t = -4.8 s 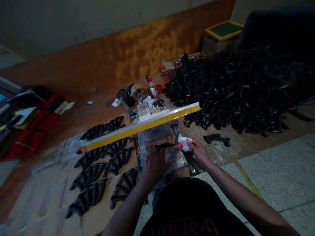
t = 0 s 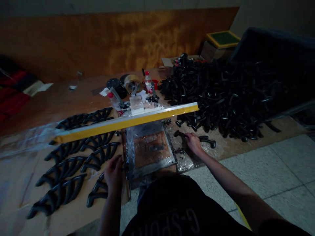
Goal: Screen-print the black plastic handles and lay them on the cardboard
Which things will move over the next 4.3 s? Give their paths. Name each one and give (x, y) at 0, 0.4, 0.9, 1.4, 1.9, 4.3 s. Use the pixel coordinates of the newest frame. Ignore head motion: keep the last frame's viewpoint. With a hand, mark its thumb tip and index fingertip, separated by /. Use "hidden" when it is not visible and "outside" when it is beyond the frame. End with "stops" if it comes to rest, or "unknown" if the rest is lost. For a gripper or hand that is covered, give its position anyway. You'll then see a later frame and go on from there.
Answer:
screen-printing frame with yellow edge: (135, 118) (135, 118) (147, 113) (154, 143) (156, 144) (165, 107)
small ink-covered squeegee: (136, 105) (136, 105) (136, 105) (136, 105) (143, 141) hidden
black plastic handle: (203, 138) (198, 139) (148, 148) hidden hidden (84, 193)
black plastic handle: (209, 142) (209, 142) (209, 142) (209, 142) (209, 142) (146, 147)
roll of packing tape: (133, 84) (133, 84) (133, 84) (128, 81) (125, 85) (125, 85)
right hand: (186, 138)/(182, 135) (201, 141)/(195, 137) (155, 146)/(150, 145) (172, 125)/(169, 126) (150, 142)/(148, 142) (157, 143)/(152, 141)

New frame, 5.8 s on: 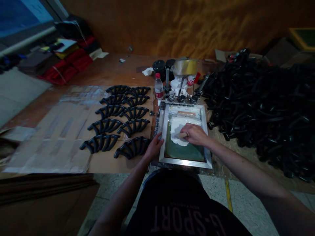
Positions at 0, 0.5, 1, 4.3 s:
screen-printing frame with yellow edge: (185, 136) (188, 137) (214, 103) hidden
small ink-covered squeegee: (181, 134) (182, 112) hidden hidden
taped cardboard sheet: (59, 131) (59, 131) (59, 131) outside
roll of packing tape: (186, 68) (187, 64) (179, 72) hidden
left hand: (164, 140)/(162, 134) (163, 134)/(162, 128) (155, 102)/(162, 99) (70, 160)/(74, 160)
right hand: (185, 138)/(183, 139) (184, 113)/(183, 103) (205, 126)/(204, 126) (74, 135)/(84, 120)

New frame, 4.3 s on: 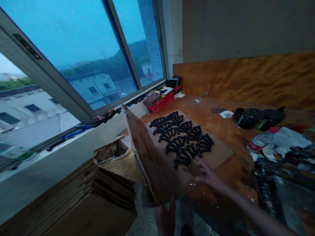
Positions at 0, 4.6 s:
taped cardboard sheet: (150, 161) (289, 204)
left hand: (172, 196)/(169, 195) outside
right hand: (195, 177)/(195, 158) outside

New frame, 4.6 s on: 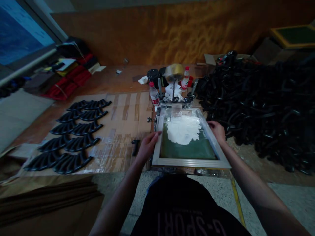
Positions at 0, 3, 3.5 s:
small ink-covered squeegee: (177, 111) (177, 111) (175, 137)
left hand: (158, 134)/(160, 131) (155, 133)/(159, 132) (161, 142)/(159, 137)
right hand: (206, 121)/(203, 118) (201, 125)/(197, 121) (180, 139)/(177, 138)

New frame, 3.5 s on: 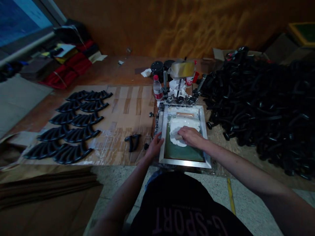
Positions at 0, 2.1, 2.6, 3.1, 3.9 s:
screen-printing frame with yellow edge: (185, 136) (201, 109) (201, 102) (190, 137) (184, 136)
small ink-covered squeegee: (178, 134) (184, 94) (184, 94) (184, 94) (179, 134)
black plastic handle: hidden (209, 125) (176, 135) hidden hidden
left hand: (163, 139)/(161, 133) (129, 144)/(125, 149) (154, 101)/(167, 97) (159, 132)/(163, 129) (164, 140)/(162, 135)
right hand: (183, 137)/(180, 136) (204, 127)/(206, 123) (178, 136)/(175, 131) (205, 124)/(200, 120) (182, 138)/(180, 139)

